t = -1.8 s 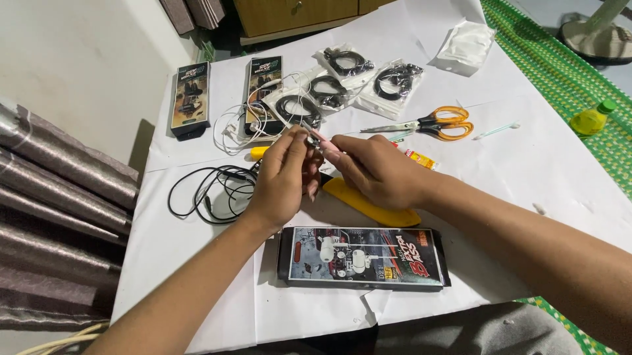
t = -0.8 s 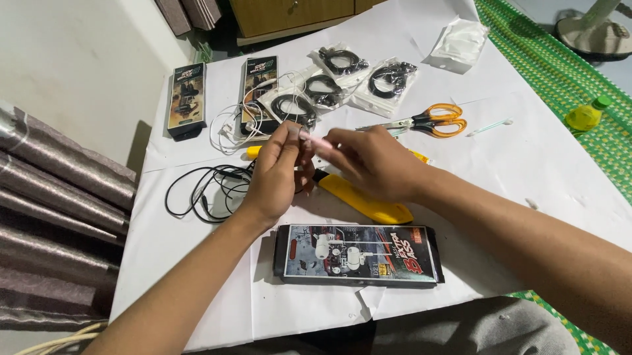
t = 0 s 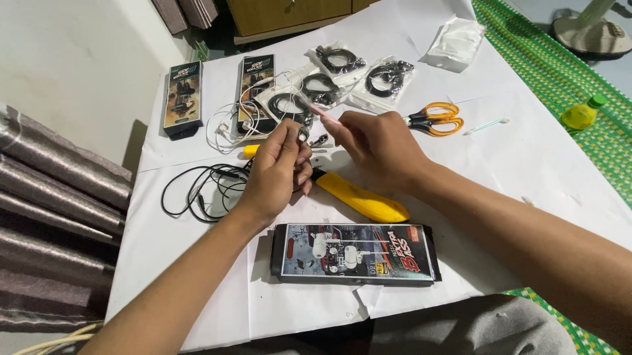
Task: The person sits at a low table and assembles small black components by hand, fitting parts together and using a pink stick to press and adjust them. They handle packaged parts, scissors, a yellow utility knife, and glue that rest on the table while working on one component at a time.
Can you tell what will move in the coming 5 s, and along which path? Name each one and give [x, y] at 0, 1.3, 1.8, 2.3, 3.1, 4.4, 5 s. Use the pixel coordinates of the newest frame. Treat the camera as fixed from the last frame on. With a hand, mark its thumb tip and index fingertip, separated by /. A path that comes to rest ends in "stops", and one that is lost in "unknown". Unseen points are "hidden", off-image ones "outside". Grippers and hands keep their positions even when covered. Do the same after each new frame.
pink stick tool: [324, 116] [344, 158] [336, 170] [336, 170] [336, 170] [336, 170] [321, 161]
small black earbud shell: [303, 135] [316, 137] [317, 142] [319, 145] [321, 139] [316, 139] [310, 142]
left hand: [291, 127]/[309, 141] [302, 135]/[316, 147] [308, 139]/[319, 155] [312, 141]/[322, 156] [311, 140]/[324, 154] [307, 138]/[319, 153] [294, 137]/[311, 142]
right hand: [331, 122]/[339, 143] [340, 145]/[341, 134] unknown

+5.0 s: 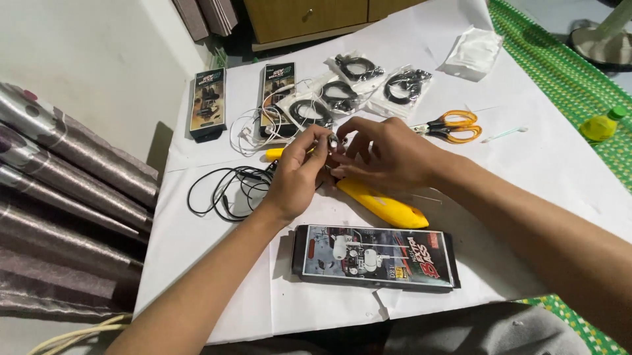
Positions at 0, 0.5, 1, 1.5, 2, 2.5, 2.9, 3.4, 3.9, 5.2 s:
pink stick tool: [344, 161] [340, 142] [364, 148] [356, 138] [360, 147] [361, 152] hidden hidden hidden [359, 128]
small black earbud shell: [333, 142] [318, 137] [328, 143] [324, 146] [325, 151] [325, 152] [326, 149] [330, 144] [330, 145] [343, 155]
left hand: [318, 136]/[334, 142] [304, 128]/[326, 147] [317, 135]/[332, 151] [316, 133]/[328, 153] [317, 136]/[327, 155] [319, 135]/[329, 159] [318, 135]/[328, 156] [322, 136]/[332, 155] [323, 137]/[333, 153] [291, 128]/[304, 153]
right hand: [342, 173]/[340, 143] [353, 144]/[353, 146] [353, 157]/[363, 168] [357, 144]/[364, 161] [354, 154]/[361, 162] [354, 158]/[361, 162] [357, 150]/[358, 169] [361, 140]/[369, 162] [360, 142]/[364, 157] [370, 122]/[400, 162]

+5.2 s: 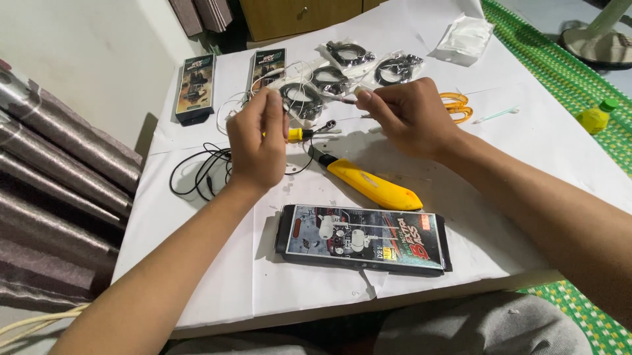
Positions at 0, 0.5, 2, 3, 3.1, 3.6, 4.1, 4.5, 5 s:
pink stick tool: [346, 99] [348, 98] [333, 116] [331, 119] [331, 123] [331, 122] [330, 122] [330, 123] [352, 93]
left hand: [273, 93]/[287, 124] [296, 107]/[308, 125] [321, 118]/[317, 133] [327, 117]/[328, 132] [328, 119]/[328, 135] [318, 115]/[324, 133] [331, 118]/[329, 143] [321, 116]/[323, 143] [309, 105]/[316, 126]
right hand: [356, 88]/[388, 133] [360, 89]/[365, 135] [345, 123]/[342, 141] [343, 131]/[340, 144] [342, 133]/[341, 146] [343, 132]/[344, 142] [340, 134]/[342, 142] [341, 132]/[343, 142] [357, 96]/[360, 116]

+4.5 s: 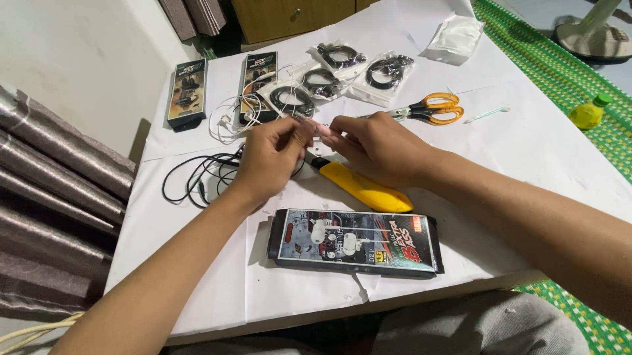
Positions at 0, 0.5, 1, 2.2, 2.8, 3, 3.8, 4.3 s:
pink stick tool: [320, 128] [341, 97] [345, 81] [372, 80] [409, 61] [407, 61] [382, 139] [377, 144]
small black earbud shell: hidden [319, 129] [322, 127] hidden hidden [285, 203] [327, 144] [318, 136]
small clear spray bottle: [401, 184] [401, 184] [401, 184] [401, 184] [401, 184] [401, 184] [401, 184] [377, 166]
left hand: [311, 122]/[314, 148] [299, 112]/[307, 132] [325, 132]/[325, 118] [280, 117]/[285, 136] [221, 202]/[240, 203] [286, 218]/[283, 214] [324, 151]/[322, 149] [313, 139]/[315, 146]
right hand: [331, 137]/[334, 147] [346, 101]/[351, 120] [356, 92]/[360, 110] [381, 84]/[388, 98] [415, 64]/[420, 87] [416, 65]/[420, 84] [390, 133]/[399, 124] [381, 157]/[383, 159]

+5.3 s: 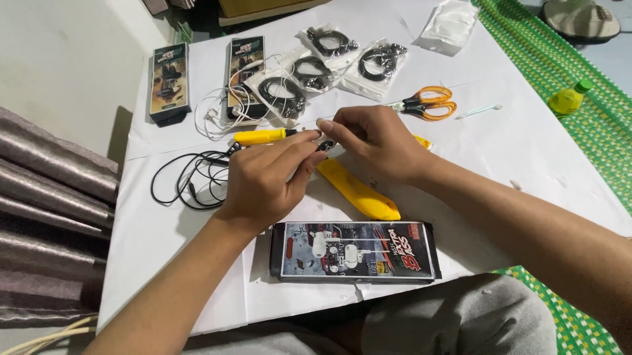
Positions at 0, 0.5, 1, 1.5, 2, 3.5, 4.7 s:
small black earbud shell: [326, 146] [332, 144] [331, 149] [331, 148] [330, 147] [338, 155] [323, 151]
small clear spray bottle: [331, 132] [334, 129] [332, 126] [333, 125] [331, 125] [349, 130] [341, 138]
right hand: [326, 124]/[335, 150] [331, 119]/[339, 146] [335, 117]/[338, 144] [334, 119]/[336, 145] [335, 122]/[333, 140] [348, 122]/[337, 136] [344, 151]/[334, 129]

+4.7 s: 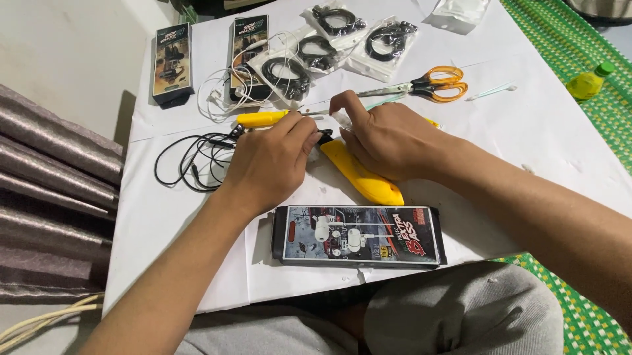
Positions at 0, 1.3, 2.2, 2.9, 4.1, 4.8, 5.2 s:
small black earbud shell: [325, 133] [328, 136] [323, 138] [318, 147] [313, 145] [315, 136] [264, 97]
small clear spray bottle: [344, 120] [339, 127] [341, 125] [369, 85] [372, 85] hidden hidden
left hand: [316, 135]/[314, 132] [320, 139]/[318, 135] [324, 153]/[315, 146] [316, 151]/[305, 160] [312, 144]/[302, 156] [315, 144]/[308, 153] [270, 104]/[265, 123]
right hand: [346, 133]/[337, 110] [339, 139]/[332, 119] [344, 137]/[338, 116] [364, 92]/[366, 73] [370, 92]/[368, 68] [374, 134]/[364, 127] [379, 119]/[397, 110]

